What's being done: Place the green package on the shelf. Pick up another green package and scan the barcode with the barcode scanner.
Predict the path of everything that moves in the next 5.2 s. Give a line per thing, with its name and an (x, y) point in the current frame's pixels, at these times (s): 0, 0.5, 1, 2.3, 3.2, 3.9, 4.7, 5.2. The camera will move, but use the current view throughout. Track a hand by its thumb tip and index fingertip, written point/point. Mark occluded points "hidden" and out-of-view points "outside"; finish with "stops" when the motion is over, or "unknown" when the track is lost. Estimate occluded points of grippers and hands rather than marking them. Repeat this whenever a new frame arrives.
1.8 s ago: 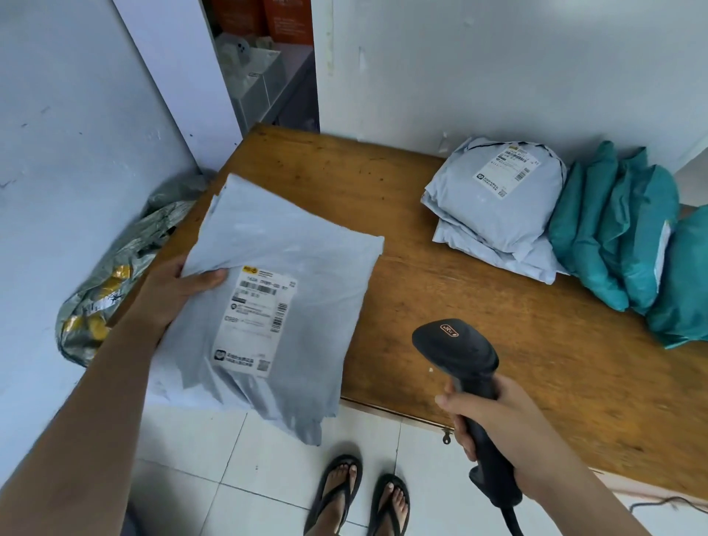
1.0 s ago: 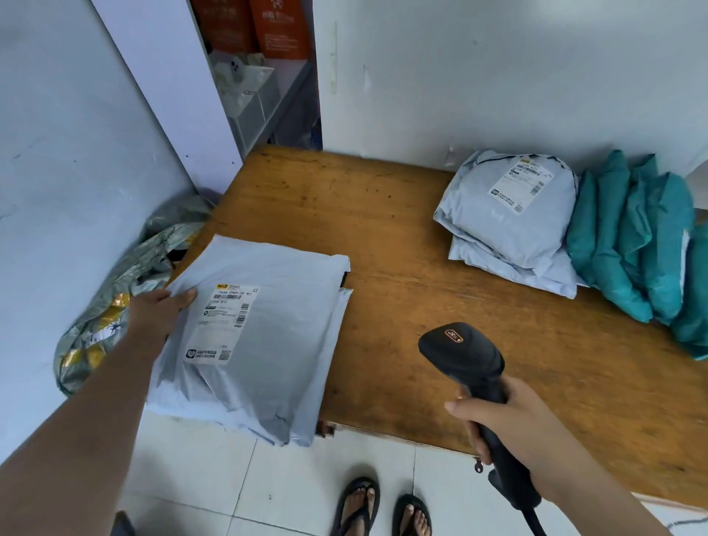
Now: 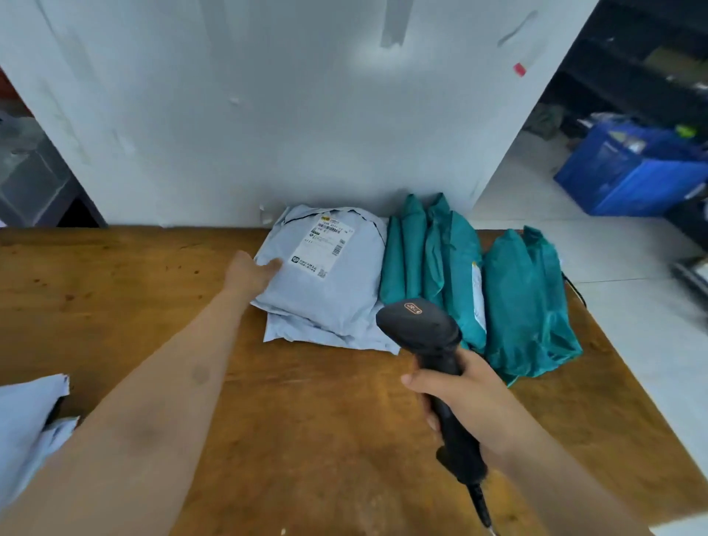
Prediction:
black barcode scanner: (438, 365) (448, 354) outside outside outside (429, 364) (411, 500) outside
grey mailer bag with black seam: (323, 269) (321, 277) (229, 497) outside outside outside stops
flat grey mailer bag: (315, 334) (315, 334) (315, 334) (315, 334) (315, 334) (325, 271) (311, 425) outside
long grey mailer bag: hidden hidden (329, 341) (329, 341) (329, 341) (329, 341) (332, 330) (360, 413)
left hand: (280, 256)/(250, 262) (293, 293)/(274, 283) outside outside (198, 508)/(178, 460) (296, 318)/(301, 278) outside/(326, 520) outside
right hand: (401, 379)/(415, 382) (415, 376)/(421, 371) outside outside outside (398, 374)/(409, 377) (370, 513)/(385, 521) outside

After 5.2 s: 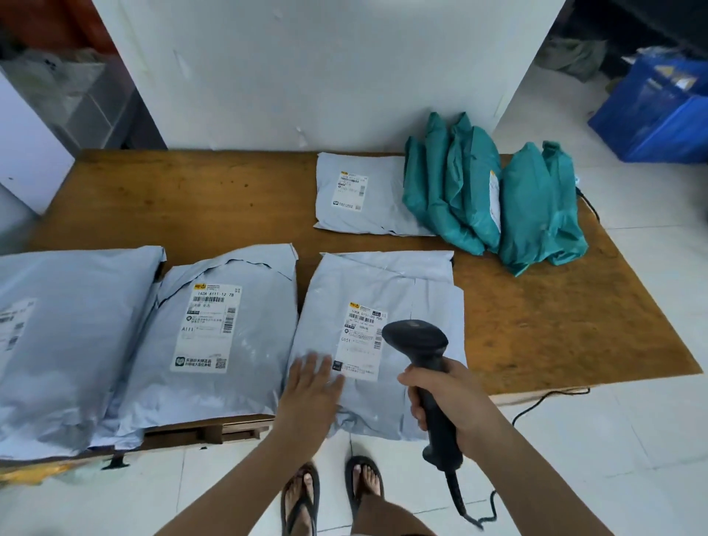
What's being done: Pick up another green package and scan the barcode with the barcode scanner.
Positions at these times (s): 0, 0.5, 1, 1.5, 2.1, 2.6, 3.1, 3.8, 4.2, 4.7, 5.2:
black barcode scanner: (428, 370) (424, 363) (411, 361) (446, 321) (400, 327) (449, 336) (435, 334) (446, 331) (438, 313) (389, 318) (409, 292)
flat grey mailer bag: (376, 343) (390, 344) (390, 344) (317, 309) (222, 317) (306, 301) stops
long grey mailer bag: (393, 263) (394, 260) (394, 260) (394, 260) (394, 260) (391, 334) (398, 325) (393, 335) (292, 268) (217, 316) (205, 316)
left hand: (325, 440)/(328, 402) (360, 424)/(354, 415) (349, 452)/(356, 415) (227, 279)/(241, 252) (205, 355)/(186, 355) (382, 387)/(370, 328) (387, 393)/(359, 333) (366, 333)/(352, 333) (243, 246)/(233, 222) (243, 304)/(215, 273) (277, 217)/(250, 192)
right hand: (400, 382)/(407, 382) (397, 374)/(405, 375) (386, 371)/(392, 372) (414, 331)/(427, 336) (373, 342)/(383, 345) (419, 344)/(429, 346) (408, 342)/(417, 343) (417, 341)/(424, 342) (401, 322)/(418, 328) (353, 332)/(369, 338) (375, 303)/(387, 310)

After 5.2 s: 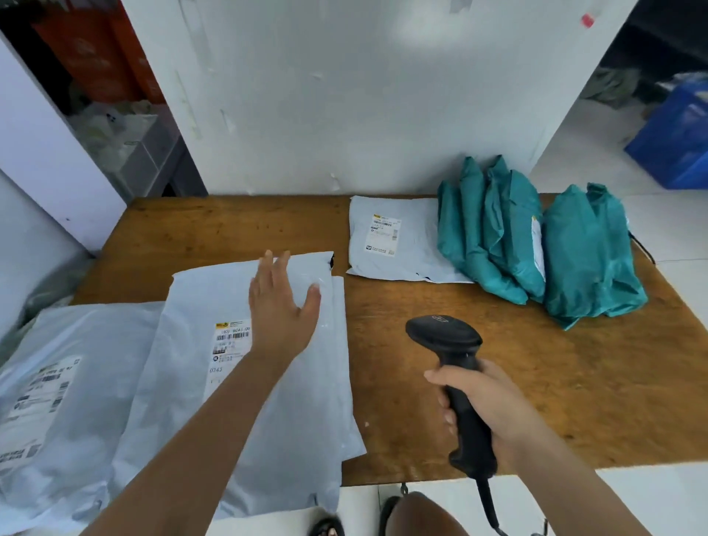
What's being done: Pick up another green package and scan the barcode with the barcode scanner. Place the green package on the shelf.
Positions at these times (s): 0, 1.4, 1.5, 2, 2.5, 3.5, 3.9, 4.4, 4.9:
black barcode scanner: (459, 369) (504, 415) (491, 440) (474, 459) (465, 458) (530, 422) (497, 421) (470, 403) (532, 402)
small grey mailer bag: (398, 239) (425, 387) (423, 413) (426, 424) (428, 427) (352, 485) (255, 399) (244, 413) (247, 394)
left hand: (315, 279)/(288, 252) (388, 448)/(378, 406) (380, 473)/(372, 426) (385, 493)/(376, 477) (389, 476)/(381, 482) (270, 402)/(287, 398) (145, 425)/(132, 424) (247, 399)/(234, 344) (302, 352)/(276, 321)
right hand: (421, 380)/(434, 389) (469, 419)/(481, 421) (457, 449)/(466, 449) (440, 465)/(449, 467) (434, 462)/(438, 461) (482, 414)/(503, 432) (453, 419)/(475, 435) (430, 403)/(445, 415) (485, 395)/(505, 408)

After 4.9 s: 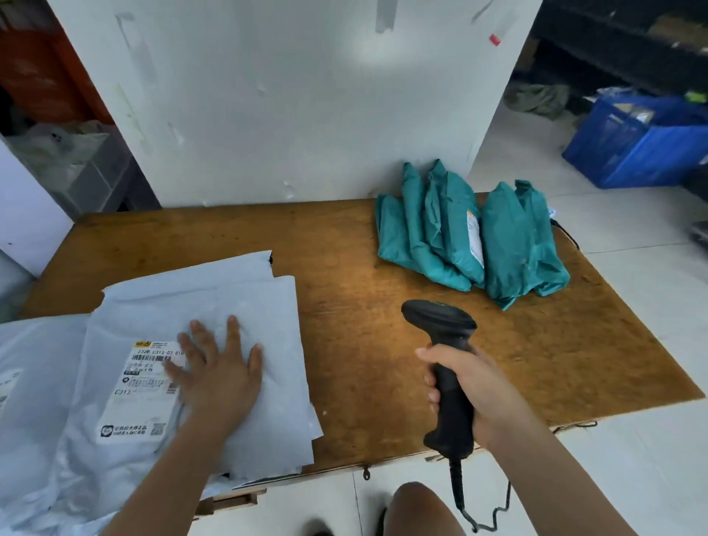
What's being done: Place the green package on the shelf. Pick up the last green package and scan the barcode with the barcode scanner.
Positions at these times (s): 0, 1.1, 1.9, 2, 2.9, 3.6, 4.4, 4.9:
black barcode scanner: (448, 356) (589, 274) (495, 369) (496, 367) (487, 373) (503, 365) (524, 321) (578, 301)
small grey mailer bag: (194, 381) (267, 354) stops
green package: (462, 227) (474, 250) (425, 357) (426, 356) (428, 356) (424, 357) (338, 357) (338, 357)
left hand: (254, 344)/(227, 317) (468, 276)/(459, 267) (423, 394)/(410, 392) (426, 391)/(402, 387) (427, 390)/(405, 385) (419, 364)/(399, 360) (396, 309)/(391, 295) (434, 223)/(417, 232)
right hand: (410, 356)/(426, 364) (559, 274)/(572, 281) (467, 373)/(475, 376) (467, 372)/(476, 375) (462, 378)/(458, 383) (476, 371)/(478, 375) (492, 323)/(510, 330) (546, 297)/(558, 305)

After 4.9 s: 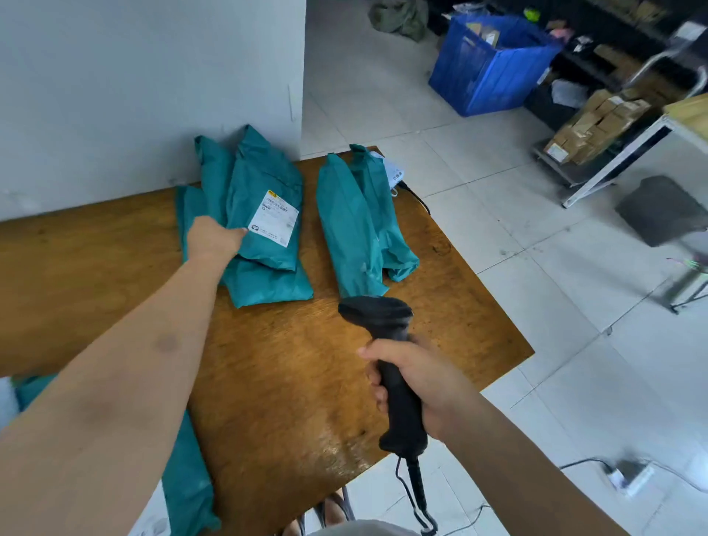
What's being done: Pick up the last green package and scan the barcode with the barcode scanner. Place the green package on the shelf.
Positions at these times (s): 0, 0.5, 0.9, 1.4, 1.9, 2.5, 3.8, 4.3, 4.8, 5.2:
black barcode scanner: (391, 351) (333, 362) (354, 406) (357, 417) (358, 422) (328, 422) (368, 369) (359, 385) (340, 379) (339, 375)
green package: (265, 201) (267, 314) (287, 370) (287, 384) (288, 384) (112, 464) outside stops
long green package: (249, 276) (249, 276) (249, 276) (249, 276) (249, 276) (249, 276) (257, 273) (285, 365) stops
left hand: (246, 227)/(227, 242) (236, 381)/(223, 396) (272, 482)/(275, 500) (266, 417)/(266, 419) (275, 412)/(263, 414) (86, 518)/(58, 490) (258, 328)/(243, 332) (299, 423)/(281, 436) (274, 384)/(267, 386) (273, 384)/(267, 384)
right hand: (354, 354)/(370, 361) (295, 374)/(313, 376) (320, 423)/(334, 421) (326, 432)/(338, 435) (325, 432)/(334, 438) (290, 435)/(305, 444) (330, 376)/(344, 381) (321, 395)/(336, 403) (306, 392)/(312, 386) (305, 389)/(310, 383)

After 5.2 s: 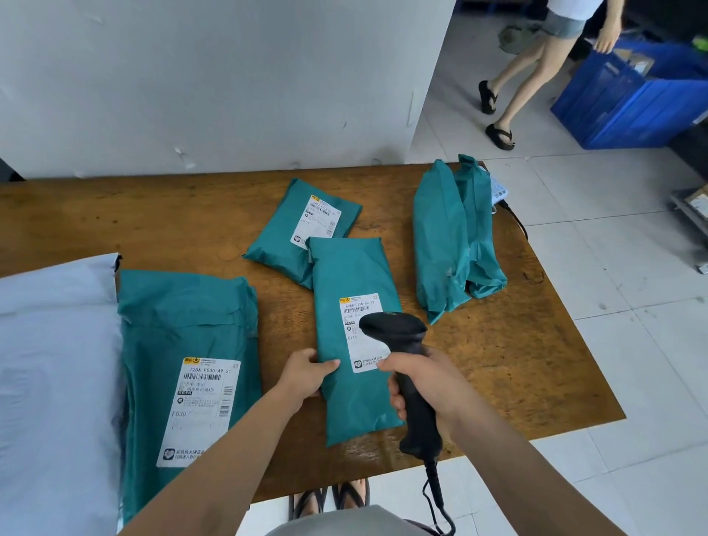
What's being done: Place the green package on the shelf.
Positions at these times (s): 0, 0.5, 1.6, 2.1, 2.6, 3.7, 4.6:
black barcode scanner: (408, 360) (416, 355) (464, 358) (453, 342) (397, 330) (392, 319) (371, 350)
long green package: (357, 335) (291, 336) (218, 296) stops
small green package: (302, 230) (302, 230) (322, 219) (347, 241) (348, 297) (344, 301) (189, 370)
left hand: (339, 357)/(333, 356) (261, 333)/(261, 329) (309, 252)/(282, 228) (350, 274)/(314, 268) (346, 352)/(326, 346) (338, 351)/(319, 346) (148, 408)/(139, 426)
right hand: (374, 362)/(378, 361) (382, 355)/(392, 362) (428, 355)/(441, 363) (421, 337)/(428, 345) (365, 332)/(376, 333) (359, 323)/(371, 325) (337, 353)/(350, 362)

